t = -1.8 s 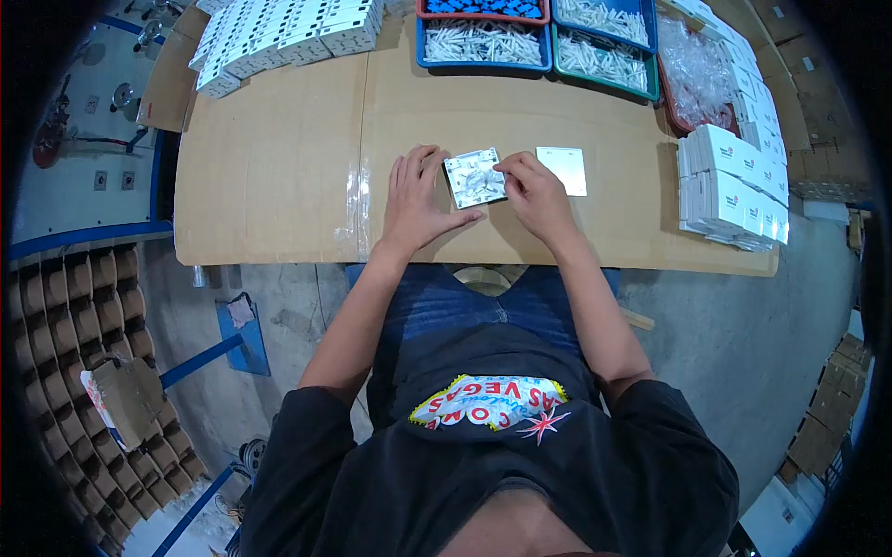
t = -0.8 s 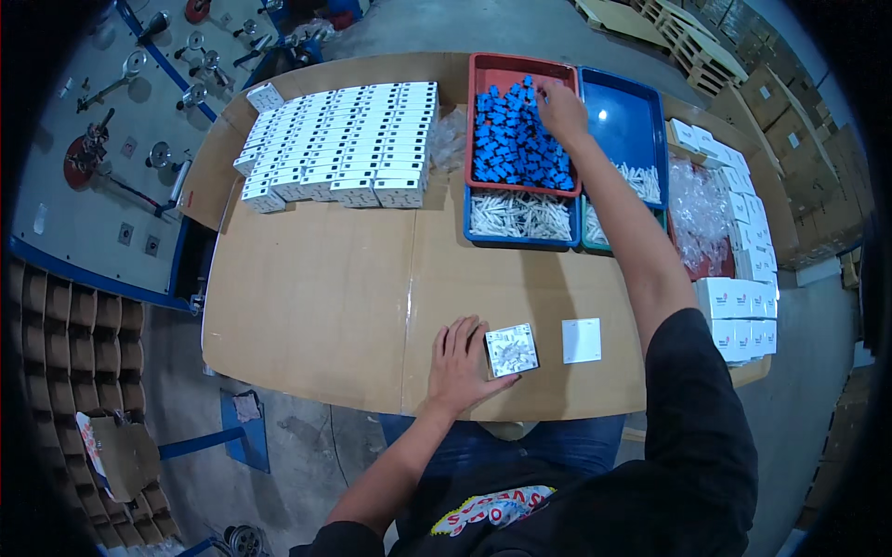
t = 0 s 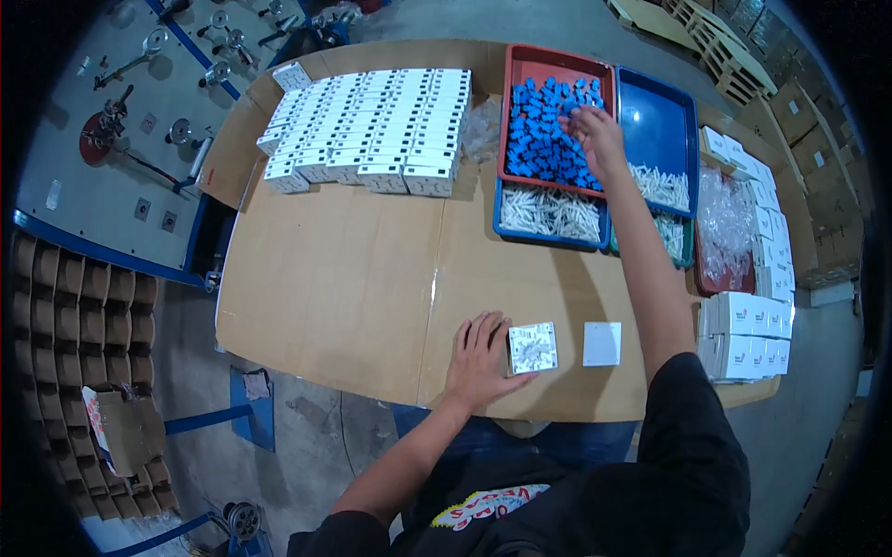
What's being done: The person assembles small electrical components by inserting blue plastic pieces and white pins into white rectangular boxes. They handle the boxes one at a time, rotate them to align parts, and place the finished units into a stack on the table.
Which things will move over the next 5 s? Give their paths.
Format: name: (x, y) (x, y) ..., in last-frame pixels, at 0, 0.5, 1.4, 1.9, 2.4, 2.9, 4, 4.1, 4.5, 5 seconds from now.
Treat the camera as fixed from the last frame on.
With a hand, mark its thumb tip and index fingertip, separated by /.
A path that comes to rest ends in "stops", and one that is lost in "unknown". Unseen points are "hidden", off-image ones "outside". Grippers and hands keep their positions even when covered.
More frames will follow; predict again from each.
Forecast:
small blue plastic connector: (567, 118) (559, 299) (557, 317) (548, 318) (544, 323) (521, 327) stops
right hand: (577, 110)/(575, 106) (574, 299)/(560, 293) (571, 320)/(554, 306) (550, 330)/(548, 306) (545, 335)/(547, 311) (524, 337)/(523, 321) stops

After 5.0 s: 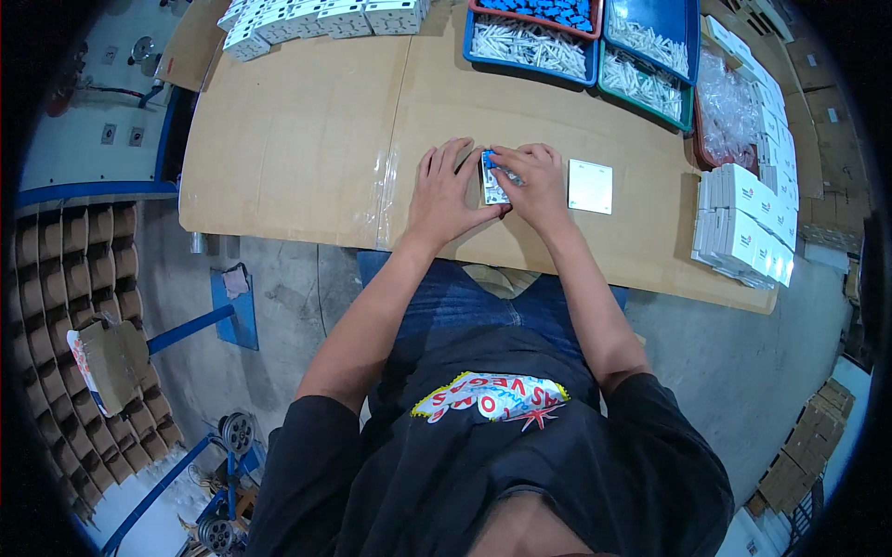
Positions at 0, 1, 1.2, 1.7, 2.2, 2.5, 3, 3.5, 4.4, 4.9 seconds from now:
white plastic box base: (500, 178) (506, 172) (500, 168) (509, 186) (498, 197) (502, 197) (512, 205) (504, 197) (478, 196) (479, 197)
small blue plastic connector: (488, 159) (485, 157) (480, 149) (489, 168) (481, 174) (487, 173) (501, 179) (498, 166) (490, 172) (492, 174)
white square lid with logo: (590, 187) (586, 190) (580, 184) (587, 186) (587, 186) (587, 186) (587, 186) (587, 186) (563, 178) (593, 200)
left hand: (501, 208)/(484, 147) (502, 202)/(475, 148) (499, 191)/(469, 143) (505, 207)/(478, 154) (497, 196)/(477, 160) (500, 196)/(478, 157) (516, 207)/(502, 172) (469, 171)/(506, 165) (431, 172)/(486, 160) (434, 171)/(490, 162)
right hand: (496, 174)/(493, 158) (581, 202)/(610, 194) (582, 193)/(606, 184) (535, 200)/(535, 187) (518, 213)/(519, 205) (521, 204)/(531, 190) (525, 213)/(523, 189) (525, 205)/(520, 185) (574, 192)/(581, 170) (596, 186)/(581, 173)

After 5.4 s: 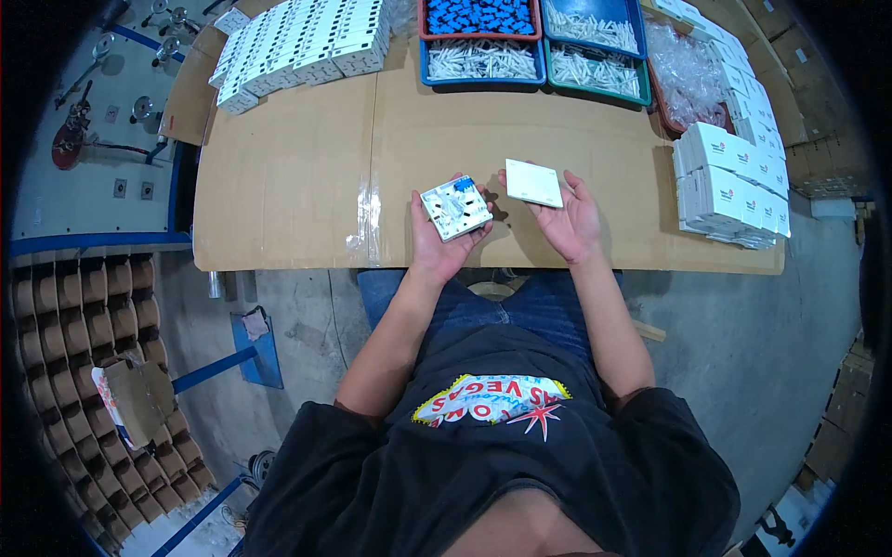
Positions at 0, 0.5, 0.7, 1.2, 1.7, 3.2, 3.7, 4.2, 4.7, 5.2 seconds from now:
white plastic box base: (456, 209) (456, 207) (466, 211) (475, 214) (477, 218) (481, 216) (481, 210) (486, 219) stops
small blue plastic connector: (464, 184) (467, 184) (479, 190) hidden hidden hidden hidden hidden (513, 234) (512, 235)
white square lid with logo: (534, 184) (538, 184) (526, 195) (488, 213) (485, 217) (488, 217) (488, 209) (492, 209) (493, 189) (485, 190)
left hand: (412, 191)/(461, 174) (414, 189)/(464, 174) (428, 188)/(476, 177) (449, 188)/(491, 191) (453, 188)/(493, 187) (459, 191)/(495, 198) (450, 195)/(487, 194) (442, 187)/(502, 194) (451, 193)/(510, 201) (445, 195)/(509, 203)
right hand: (567, 173)/(527, 163) (568, 169)/(529, 153) (541, 176)/(520, 161) (481, 243)/(476, 199) (477, 247)/(468, 204) (482, 246)/(469, 204) (490, 238)/(483, 190) (489, 230)/(485, 191) (485, 171)/(482, 190) (474, 185)/(469, 196)

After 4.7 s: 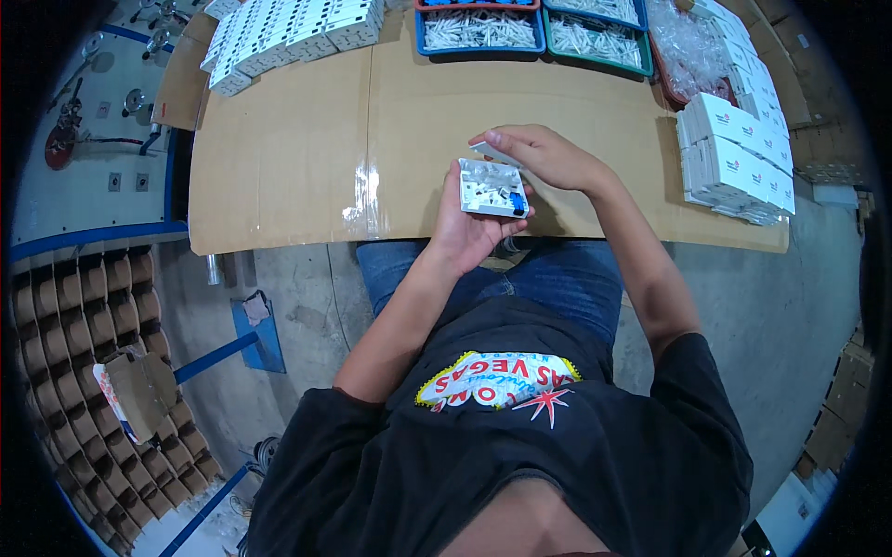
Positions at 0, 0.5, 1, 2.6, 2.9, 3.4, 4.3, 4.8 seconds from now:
white plastic box base: (492, 189) (491, 188) (488, 190) (491, 199) (497, 188) (510, 191) (512, 161) (513, 179)
white square lid with logo: (496, 153) (488, 155) (485, 160) (497, 200) (502, 192) (513, 203) (515, 172) (516, 188)
left hand: (452, 161)/(513, 169) (445, 163)/(512, 171) (453, 163)/(508, 173) (457, 164)/(497, 158) (482, 177)/(504, 154) (516, 202)/(524, 174) (510, 186)/(487, 131) (513, 199)/(514, 164)
right hand: (487, 136)/(484, 157) (475, 151)/(470, 164) (482, 159)/(472, 165) (486, 234)/(474, 158) (514, 192)/(527, 127) (531, 192)/(531, 166) (533, 185)/(538, 148) (524, 194)/(533, 156)

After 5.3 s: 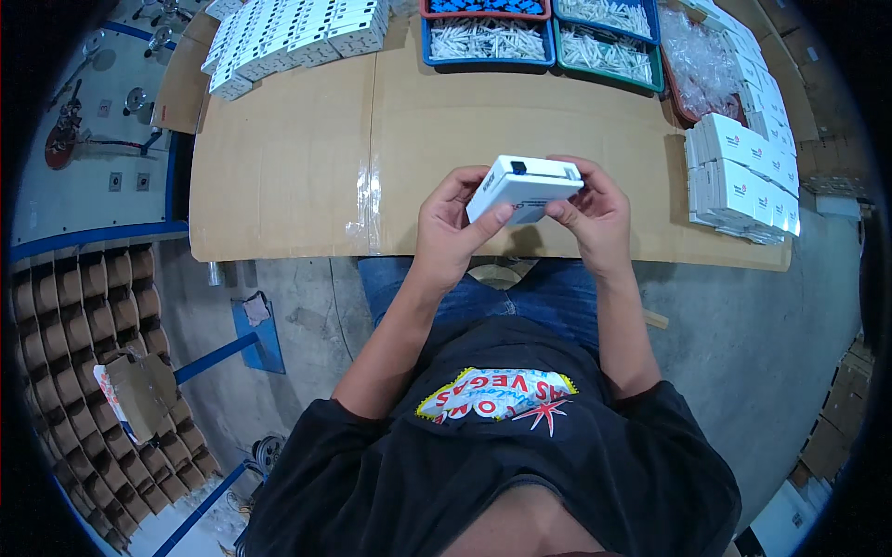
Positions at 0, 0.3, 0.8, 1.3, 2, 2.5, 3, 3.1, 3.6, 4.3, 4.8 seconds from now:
white plastic box base: (524, 185) (522, 199) (517, 208) (522, 203) (523, 203) (521, 202) (521, 202) (520, 202) (524, 197) (519, 202) (516, 200)
white square lid with logo: (523, 201) (522, 213) (518, 220) (522, 217) (527, 212) (524, 210) (522, 212) (523, 212) (524, 208) (520, 213) (517, 210)
left hand: (513, 214)/(501, 172) (519, 226)/(512, 181) (510, 230)/(510, 194) (515, 228)/(516, 186) (513, 225)/(521, 190) (515, 220)/(519, 188) (512, 218)/(515, 191) stops
right hand: (541, 210)/(552, 168) (534, 223)/(546, 188) (524, 234)/(530, 199) (528, 227)/(533, 197) (522, 228)/(527, 182) (527, 214)/(531, 191) (521, 213)/(524, 190) (521, 211)/(526, 182) (532, 214)/(533, 186) (524, 219)/(527, 184) (523, 214)/(525, 187)

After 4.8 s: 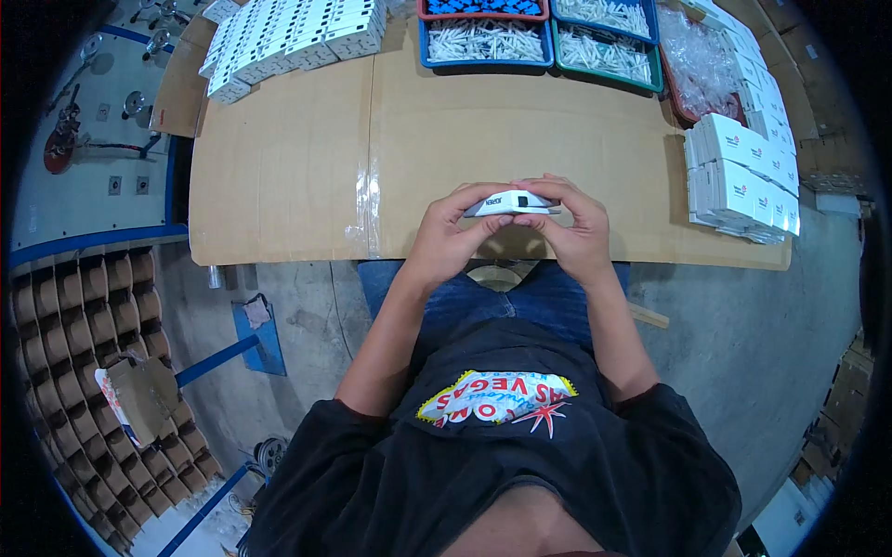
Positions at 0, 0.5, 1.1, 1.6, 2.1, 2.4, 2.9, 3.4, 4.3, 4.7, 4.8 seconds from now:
left hand: (505, 218)/(509, 192) (495, 219)/(496, 181) (513, 217)/(517, 190) (510, 212)/(508, 188) (514, 206)/(511, 184) (517, 215)/(514, 189) (503, 205)/(501, 181) (508, 209)/(508, 187) (499, 202)/(495, 182) (506, 209)/(495, 170) (501, 206)/(494, 171)
right hand: (522, 217)/(523, 190) (525, 216)/(524, 190) (523, 208)/(532, 182) (532, 197)/(534, 175) (536, 191)/(536, 167) (526, 201)/(527, 178) (540, 195)/(539, 171) (529, 201)/(527, 175) (530, 212)/(527, 184) (532, 210)/(538, 181) (533, 208)/(538, 183)

